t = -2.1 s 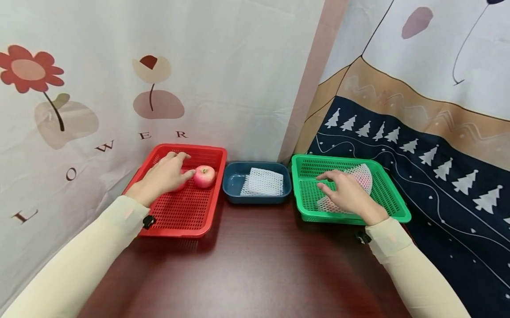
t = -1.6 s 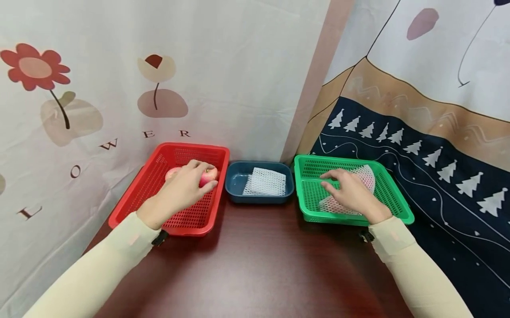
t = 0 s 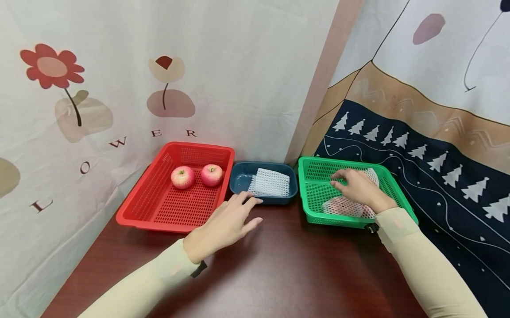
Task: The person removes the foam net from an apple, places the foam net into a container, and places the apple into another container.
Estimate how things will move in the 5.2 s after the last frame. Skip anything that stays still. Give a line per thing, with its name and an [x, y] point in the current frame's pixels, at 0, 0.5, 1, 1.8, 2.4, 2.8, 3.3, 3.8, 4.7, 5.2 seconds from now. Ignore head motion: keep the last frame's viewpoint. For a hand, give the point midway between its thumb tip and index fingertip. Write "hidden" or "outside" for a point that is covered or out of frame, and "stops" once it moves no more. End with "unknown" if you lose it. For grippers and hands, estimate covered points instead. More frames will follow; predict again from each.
left hand: [254, 212] [270, 212] [281, 212] [293, 209] [302, 205] [309, 199] [307, 196] stops
right hand: [325, 181] [327, 184] [326, 190] [324, 201] [327, 204] stops

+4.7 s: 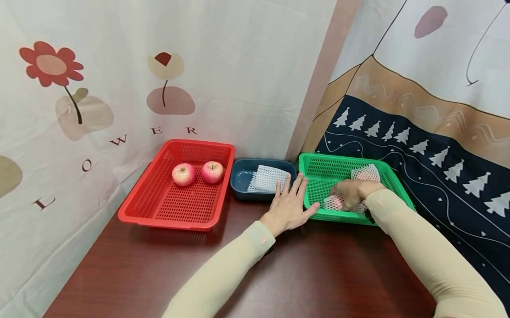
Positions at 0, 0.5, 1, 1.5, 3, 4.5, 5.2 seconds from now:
red-yellow apple: [337, 203] [338, 203] [337, 199] [336, 195] [334, 185] [321, 187] [309, 193]
white foam net sleeve: [334, 203] [334, 203] [334, 199] [333, 195] [332, 185] [319, 187] [307, 193]
right hand: [330, 204] [330, 203] [329, 199] [327, 196] [325, 186] [311, 187] [300, 191]

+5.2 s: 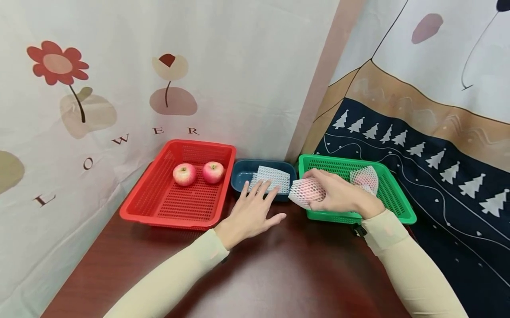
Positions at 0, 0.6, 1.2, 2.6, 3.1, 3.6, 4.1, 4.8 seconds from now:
red-yellow apple: [309, 193] [300, 198] [285, 207] [269, 227] [272, 226] [271, 227] [273, 223] [273, 220]
white foam net sleeve: [307, 193] [298, 198] [283, 207] [268, 227] [271, 226] [269, 227] [271, 223] [272, 220]
left hand: [275, 201] [264, 204] [256, 207] [258, 220] [258, 223] [253, 227] [249, 223] [248, 217]
right hand: [300, 191] [291, 196] [275, 206] [261, 225] [261, 225] [261, 229] [264, 225] [263, 221]

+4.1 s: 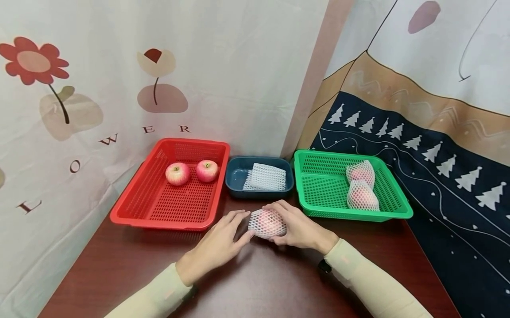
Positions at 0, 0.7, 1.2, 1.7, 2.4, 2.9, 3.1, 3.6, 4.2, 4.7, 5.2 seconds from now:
red-yellow apple: [269, 223] [269, 219] [268, 220] [262, 220] [255, 221] [251, 216] [250, 216] [248, 216] [247, 215] [247, 217] [246, 219]
white foam net sleeve: [267, 223] [267, 219] [267, 220] [268, 221] [267, 220] [268, 215] [268, 214] [267, 212] [270, 210] [270, 211] [268, 214]
right hand: [260, 224] [259, 221] [255, 223] [256, 220] [252, 218] [255, 217] [258, 216] [269, 210] [275, 207] [272, 208] [267, 211]

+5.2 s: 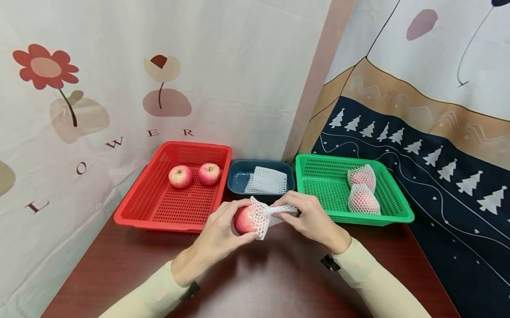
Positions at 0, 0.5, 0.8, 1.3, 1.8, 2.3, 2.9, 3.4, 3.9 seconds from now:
red-yellow apple: [247, 220] [244, 218] [243, 216] [241, 213] [240, 209] [240, 208] [239, 207] [236, 206] [235, 205]
white foam net sleeve: [269, 216] [272, 207] [278, 202] [283, 193] [284, 181] [275, 171] [268, 161] [261, 158] [258, 167]
left hand: [248, 219] [245, 218] [244, 217] [243, 215] [242, 211] [242, 211] [241, 209] [238, 208] [237, 207]
right hand: [267, 212] [274, 204] [282, 199] [283, 185] [283, 178] [277, 169] [268, 159] [260, 156] [256, 167]

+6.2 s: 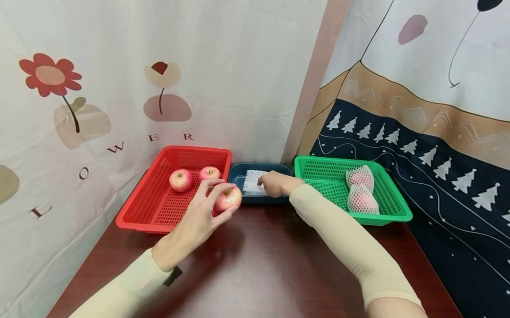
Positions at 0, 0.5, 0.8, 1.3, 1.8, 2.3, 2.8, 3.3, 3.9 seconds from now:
red-yellow apple: [226, 199] [222, 195] [218, 191] [207, 182] [202, 178] [198, 178] [196, 181] [196, 184] [194, 188]
left hand: [228, 199] [223, 195] [219, 189] [207, 179] [201, 175] [198, 176] [195, 179] [194, 181] [193, 183]
right hand: [254, 186] [256, 179] [259, 177] [261, 179] [272, 181] [280, 184] [288, 184] [292, 183] [297, 183]

